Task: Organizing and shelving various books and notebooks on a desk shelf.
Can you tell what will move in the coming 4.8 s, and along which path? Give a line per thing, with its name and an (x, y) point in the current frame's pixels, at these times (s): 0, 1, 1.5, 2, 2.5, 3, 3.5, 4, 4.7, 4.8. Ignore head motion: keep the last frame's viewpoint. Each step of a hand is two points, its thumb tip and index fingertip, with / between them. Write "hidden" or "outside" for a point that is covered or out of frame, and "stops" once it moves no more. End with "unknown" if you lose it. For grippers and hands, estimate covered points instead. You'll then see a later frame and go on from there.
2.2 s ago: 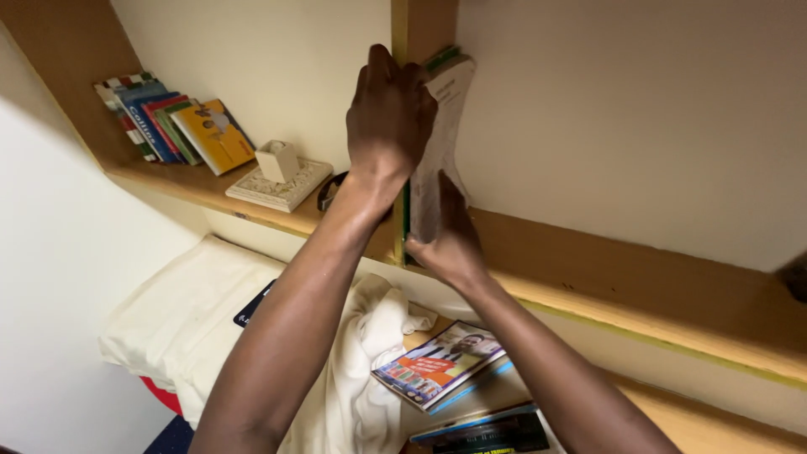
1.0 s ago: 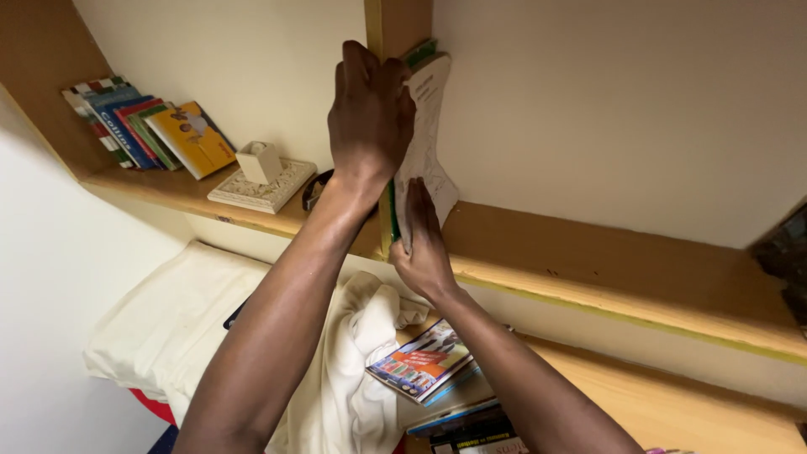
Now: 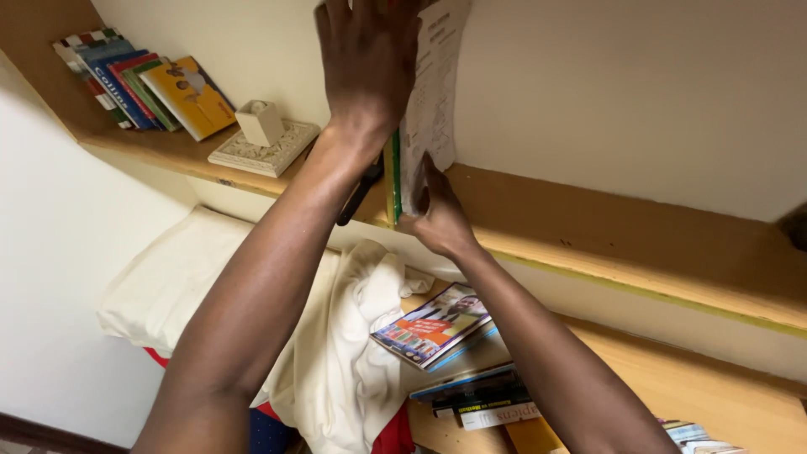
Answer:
white printed paper booklet: (432, 101) hidden hidden (437, 155) (424, 64) (437, 61) (443, 99) (436, 100) hidden hidden
colorful school magazine: (432, 324) (429, 315) (434, 308) (407, 273) (533, 135) (488, 69) (500, 97) (465, 96) (441, 96) (438, 96)
right hand: (399, 224)/(431, 154) (422, 360)/(409, 330) (410, 344)/(414, 333) (441, 267)/(431, 261) (526, 86)/(488, 57) (519, 24)/(528, 9) (532, 52)/(522, 71) (451, 127)/(477, 81) (404, 215)/(431, 152) (404, 216)/(432, 152)

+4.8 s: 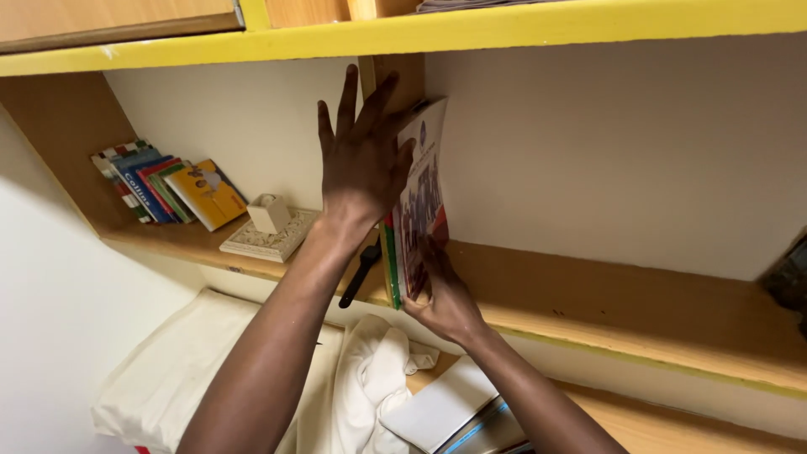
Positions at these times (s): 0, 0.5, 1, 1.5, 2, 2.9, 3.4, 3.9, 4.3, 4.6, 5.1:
colorful school magazine: (421, 195) (426, 193) (427, 192) (423, 197) (416, 206) (427, 286) stops
blue book with white back: (445, 402) (445, 402) (445, 402) (445, 402) (445, 402) (456, 393) (453, 390) (406, 406) (456, 252) (482, 170) (451, 196)
left hand: (414, 148)/(419, 104) (415, 148)/(400, 115) (398, 141)/(403, 128) (395, 152)/(382, 116) (412, 150)/(373, 106) (479, 425)/(460, 405) (407, 389)/(408, 384) (347, 394)/(353, 385) (370, 249)/(377, 245) (412, 181)/(410, 190) (424, 199)/(411, 194)
right hand: (402, 297)/(423, 235) (398, 291)/(418, 237) (410, 291)/(420, 269) (407, 295)/(428, 244) (393, 296)/(430, 243) (498, 382)/(495, 378) (511, 383)/(539, 345) (457, 341)/(455, 333) (557, 234)/(553, 199) (502, 237)/(500, 213) (465, 225)/(471, 214)

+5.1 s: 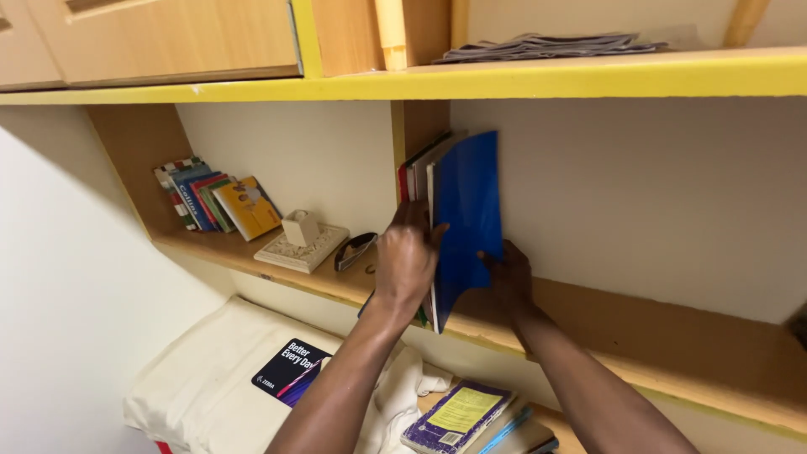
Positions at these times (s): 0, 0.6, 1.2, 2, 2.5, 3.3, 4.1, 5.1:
blue book with white back: (464, 224) (441, 221) (431, 212) (446, 187) stops
worn book with purple and yellow back: (459, 417) (459, 417) (459, 417) (459, 417) (481, 417) (464, 420) (491, 333) (481, 240)
left hand: (440, 227)/(428, 222) (422, 196)/(406, 150) (403, 185)/(398, 146) (455, 351)/(457, 355) (499, 445)/(480, 429) (423, 411)/(427, 408) (443, 332)/(445, 326) (451, 260)/(448, 256)
right hand: (480, 253)/(486, 243) (432, 298)/(452, 251) (418, 310)/(441, 253) (495, 345)/(488, 350) (537, 427)/(529, 427) (510, 433)/(525, 411) (547, 330)/(553, 304) (497, 273)/(521, 240)

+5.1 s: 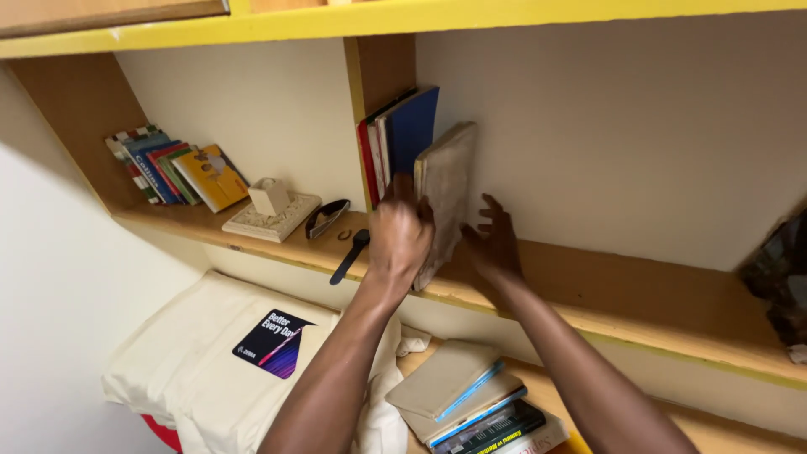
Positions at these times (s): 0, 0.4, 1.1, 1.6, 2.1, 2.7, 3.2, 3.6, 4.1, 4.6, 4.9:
worn book with purple and yellow back: (444, 199) (425, 187) (426, 177) (431, 175) (460, 234) stops
brown-covered Science in Action book: (444, 378) (444, 378) (444, 378) (444, 378) (444, 378) (444, 378) (479, 382) (479, 381) (480, 357) (461, 370) (416, 373)
left hand: (417, 220)/(414, 216) (404, 208)/(389, 183) (418, 220)/(416, 184) (440, 244)/(425, 237) (463, 302)/(452, 267) (475, 360)/(471, 345) (493, 395)/(478, 380) (493, 407)/(475, 393) (476, 386)/(474, 375) (419, 376)/(421, 372) (394, 387)/(399, 374)
right hand: (462, 232)/(485, 201) (417, 262)/(436, 217) (426, 261)/(439, 212) (446, 258)/(452, 215) (459, 258)/(460, 244) (510, 333)/(502, 334) (531, 370)/(521, 368) (542, 379)/(533, 379) (537, 391)/(531, 390) (503, 390)/(507, 384) (451, 365)/(449, 341)

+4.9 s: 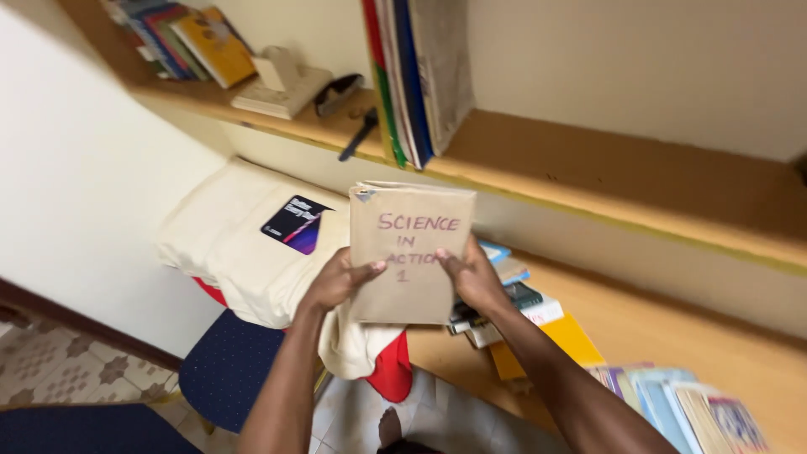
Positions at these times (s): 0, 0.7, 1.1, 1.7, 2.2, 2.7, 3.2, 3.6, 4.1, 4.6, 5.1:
brown-covered Science in Action book: (409, 255) (444, 42) (436, 42) (433, 27) (462, 139) stops
Let's Learn English textbook: (497, 256) (497, 256) (497, 256) (497, 256) (497, 256) (497, 256) (471, 269) (476, 258) (423, 272) (443, 142) (448, 56)
left hand: (384, 263)/(392, 254) (435, 104)/(431, 93) (432, 109)/(416, 63) (440, 103)/(423, 55) (441, 155)/(433, 133) (469, 254)/(465, 251) (477, 304)/(468, 296) (445, 273)/(450, 268) (385, 269)/(386, 267) (410, 165)/(416, 153) (426, 124)/(431, 111)
right hand: (440, 249)/(443, 229) (441, 190)/(464, 138) (443, 170)/(451, 126) (441, 151)/(451, 108) (484, 141)/(485, 121) (500, 243)/(492, 241) (508, 284)/(504, 281) (507, 279)/(513, 268) (461, 270)/(469, 261) (504, 188)/(513, 164) (476, 139)/(507, 102)

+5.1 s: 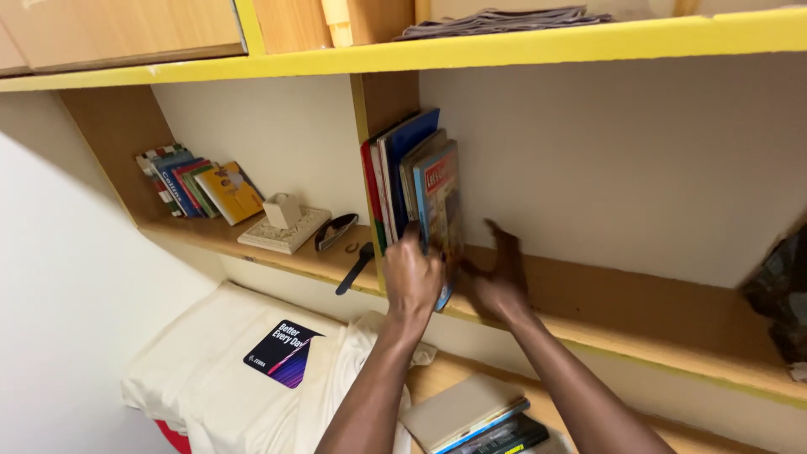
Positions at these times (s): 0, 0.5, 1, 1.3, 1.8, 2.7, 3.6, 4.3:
Let's Learn English textbook: (440, 212) (440, 200) (436, 196) (439, 269) stops
brown-covered Primary Mathematics book: (462, 411) (462, 411) (462, 411) (462, 411) (468, 391) (457, 380) (418, 381) (426, 292)
left hand: (419, 250)/(422, 239) (427, 233)/(424, 237) (423, 246)/(423, 243) (437, 279)/(437, 286) (468, 390)/(459, 377) (435, 390)/(441, 386) (381, 371)/(382, 366) (384, 290)/(393, 283)
right hand: (462, 261)/(485, 230) (438, 279)/(446, 238) (443, 267)/(463, 220) (471, 275)/(469, 258) (493, 369)/(489, 371) (512, 396)/(512, 388) (459, 378)/(464, 368) (486, 317)/(498, 298)

